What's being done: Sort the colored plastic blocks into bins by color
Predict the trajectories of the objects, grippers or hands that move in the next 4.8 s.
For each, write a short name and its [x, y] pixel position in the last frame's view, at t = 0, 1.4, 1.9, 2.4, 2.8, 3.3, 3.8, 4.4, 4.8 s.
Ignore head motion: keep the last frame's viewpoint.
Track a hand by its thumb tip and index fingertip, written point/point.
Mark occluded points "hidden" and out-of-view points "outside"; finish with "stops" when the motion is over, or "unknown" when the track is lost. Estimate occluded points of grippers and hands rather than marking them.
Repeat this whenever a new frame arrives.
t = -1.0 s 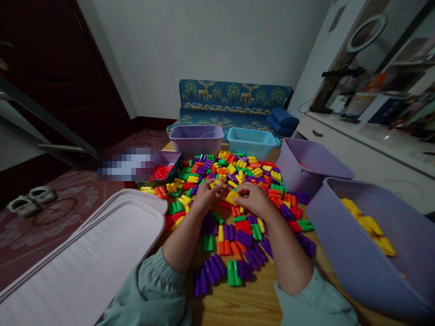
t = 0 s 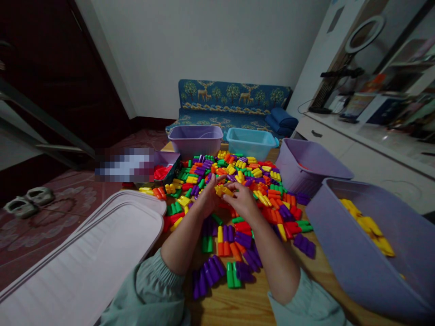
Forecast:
bunch of yellow blocks: [223, 190] [298, 172] [378, 200] hidden hidden hidden hidden hidden hidden
bunch of yellow blocks: hidden hidden hidden [237, 200] [237, 200] [233, 197] [225, 186] [220, 186] [229, 186]
orange block: hidden hidden hidden hidden hidden [228, 199] [239, 187] hidden hidden
left hand: [215, 173]/[229, 175] [229, 182]/[229, 179] [229, 184]/[228, 181] [229, 200]/[229, 188] [220, 204]/[228, 193] [220, 201]/[227, 191] [226, 182]/[227, 180] [220, 178]/[223, 180] [213, 169]/[233, 172]
right hand: [223, 195]/[224, 189] [296, 170]/[298, 170] [390, 204]/[377, 180] [245, 201]/[243, 185] [242, 211]/[236, 193] [238, 205]/[231, 192] [233, 189]/[234, 180] [242, 180]/[243, 181] [225, 185]/[229, 176]

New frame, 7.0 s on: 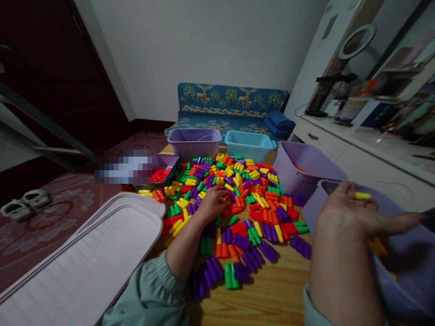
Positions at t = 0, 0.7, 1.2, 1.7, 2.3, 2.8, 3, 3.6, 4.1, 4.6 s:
bunch of orange blocks: hidden hidden [230, 201] [230, 192] [225, 195] [217, 193] [219, 194] [222, 192] [223, 189] [227, 189]
left hand: [227, 202]/[232, 194] [221, 204]/[223, 200] [221, 208]/[225, 205] [223, 190]/[223, 196] [223, 182]/[231, 187] [214, 179]/[225, 183] [210, 177]/[226, 182] [221, 183]/[228, 181] [226, 187]/[223, 184] [228, 186]/[227, 183]
right hand: [409, 221]/[391, 205] [258, 193]/[258, 190] [237, 206]/[233, 197] [230, 194]/[231, 188] [231, 184]/[230, 182] [262, 202]/[261, 192] [243, 195]/[244, 188] [226, 191]/[227, 185] [221, 192]/[223, 188] [224, 194]/[227, 181]

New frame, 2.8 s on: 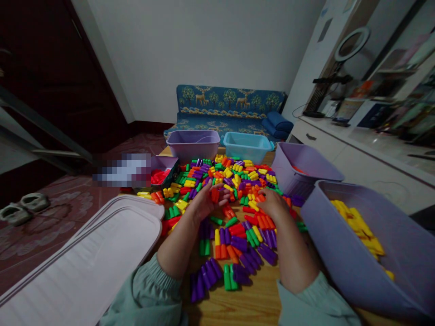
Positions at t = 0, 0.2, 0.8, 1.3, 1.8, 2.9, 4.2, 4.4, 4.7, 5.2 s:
bunch of orange blocks: [216, 195] [217, 196] [221, 193] [221, 190] [226, 190] [229, 188] [218, 191] [221, 192] [223, 190] [218, 189]
left hand: [213, 180]/[224, 185] [209, 178]/[225, 184] [220, 184]/[226, 183] [224, 189]/[222, 185] [226, 187]/[226, 185] [228, 183]/[229, 183] [225, 191]/[221, 185] [224, 190]/[220, 185] [223, 191]/[220, 185] [223, 194]/[218, 184]
right hand: [261, 203]/[259, 193] [242, 196]/[243, 189] [224, 193]/[225, 186] [220, 194]/[221, 189] [223, 195]/[225, 183] [228, 192]/[227, 178] [238, 199]/[242, 185] [233, 202]/[233, 185] [232, 198]/[230, 183] [231, 204]/[228, 190]

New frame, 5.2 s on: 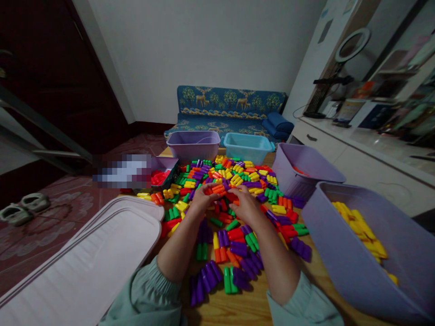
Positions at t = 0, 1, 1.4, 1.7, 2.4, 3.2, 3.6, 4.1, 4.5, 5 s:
bunch of orange blocks: [218, 190] [220, 191] [225, 193] [226, 190] [230, 189] [246, 186] [265, 175] [301, 162] hidden hidden
left hand: [223, 195]/[218, 185] [229, 194]/[224, 188] [225, 197]/[224, 184] [224, 195]/[225, 184] [227, 186]/[227, 184] [243, 181]/[243, 176] [261, 168]/[264, 172] [267, 152]/[267, 154] [226, 170]/[226, 164] [207, 209]/[213, 199]
right hand: [231, 205]/[228, 191] [227, 195]/[230, 176] [225, 199]/[222, 187] [223, 195]/[223, 187] [226, 191]/[229, 182] [241, 191]/[242, 185] [257, 172]/[256, 172] [306, 157]/[307, 154] [279, 160]/[277, 160] [240, 208]/[237, 194]

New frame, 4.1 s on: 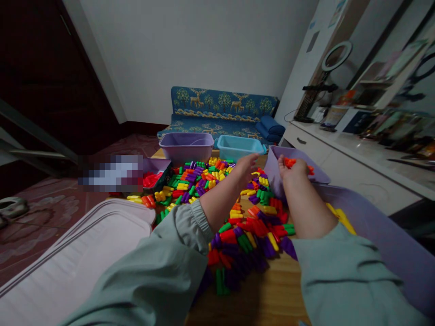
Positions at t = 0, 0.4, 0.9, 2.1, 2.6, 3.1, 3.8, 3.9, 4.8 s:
bunch of yellow blocks: hidden hidden hidden [219, 194] [217, 195] [219, 196] [227, 189] [231, 186] [355, 210]
left hand: [258, 154]/[258, 156] [219, 172]/[219, 166] [200, 210]/[206, 200] [216, 195]/[217, 190] [217, 194]/[217, 190] [216, 190]/[218, 191] [218, 192]/[219, 186] [220, 196]/[220, 188] [220, 200]/[221, 191]
right hand: [295, 159]/[296, 156] [270, 162]/[268, 162] [232, 209]/[230, 195] [220, 195]/[219, 191] [216, 191]/[216, 188] [217, 191]/[218, 187] [225, 185]/[223, 181] [228, 182]/[227, 180] [372, 212]/[349, 192]

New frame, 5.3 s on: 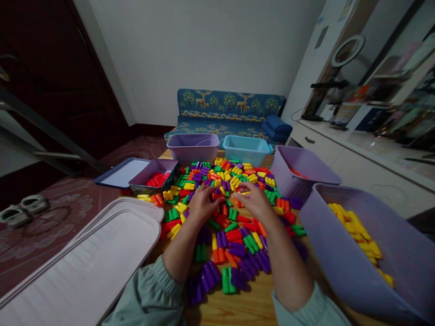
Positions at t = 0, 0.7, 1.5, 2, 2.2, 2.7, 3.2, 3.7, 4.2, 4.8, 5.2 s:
bunch of orange blocks: hidden [222, 201] [226, 196] [222, 194] [222, 196] [228, 190] [226, 192] [226, 189] stops
purple block: hidden hidden [227, 192] [232, 191] [245, 187] hidden hidden hidden hidden hidden hidden
left hand: [221, 199]/[218, 189] [223, 206]/[221, 191] [227, 205]/[226, 189] [229, 201]/[224, 180] [229, 202]/[227, 186] [225, 195]/[225, 187] [226, 195]/[226, 185] [225, 191]/[228, 191] [226, 190]/[226, 197] [227, 193]/[224, 188] [221, 190]/[217, 182]
right hand: [234, 193]/[238, 186] [227, 211]/[224, 198] [227, 199]/[228, 192] [228, 192]/[231, 191] [238, 188]/[241, 187] [236, 187]/[240, 178] [226, 197]/[229, 189] [225, 194]/[226, 185] [225, 194]/[227, 188] stops

